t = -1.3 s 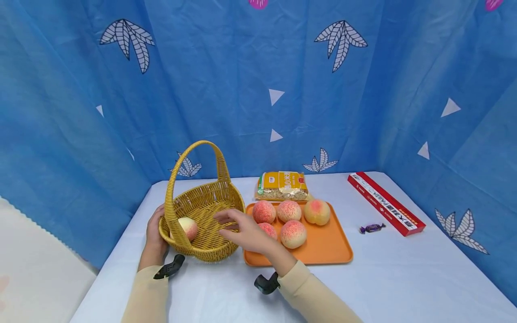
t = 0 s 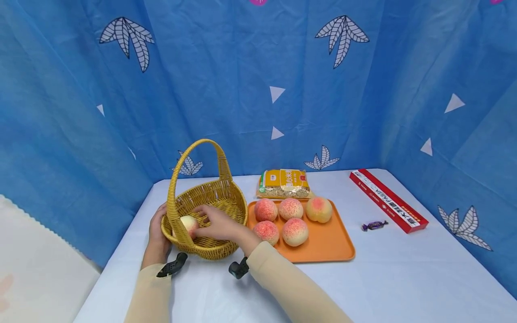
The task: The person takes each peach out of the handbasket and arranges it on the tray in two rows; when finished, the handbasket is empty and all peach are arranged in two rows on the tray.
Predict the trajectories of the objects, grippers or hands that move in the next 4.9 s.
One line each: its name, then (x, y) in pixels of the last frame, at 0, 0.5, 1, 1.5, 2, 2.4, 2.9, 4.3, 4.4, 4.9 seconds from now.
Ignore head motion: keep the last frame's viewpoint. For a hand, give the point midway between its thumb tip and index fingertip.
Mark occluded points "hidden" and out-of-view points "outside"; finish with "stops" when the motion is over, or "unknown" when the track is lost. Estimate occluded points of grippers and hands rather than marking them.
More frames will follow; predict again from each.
pale yellow peach with pink blush: (187, 227) (187, 227) (187, 227) (189, 228) (190, 229) (191, 228) (191, 227) (194, 216) (195, 215) (204, 212)
right hand: (188, 224) (186, 223) (181, 226) (183, 229) (185, 230) (186, 230) (187, 231) (187, 218) (188, 216) (198, 210)

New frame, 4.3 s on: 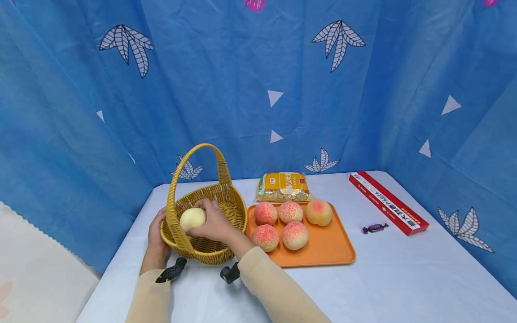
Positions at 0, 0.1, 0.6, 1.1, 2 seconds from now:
pale yellow peach with pink blush: (193, 221) (194, 220) (203, 216) (221, 222) (262, 217)
right hand: (187, 222) (187, 221) (197, 215) (212, 220) (255, 218)

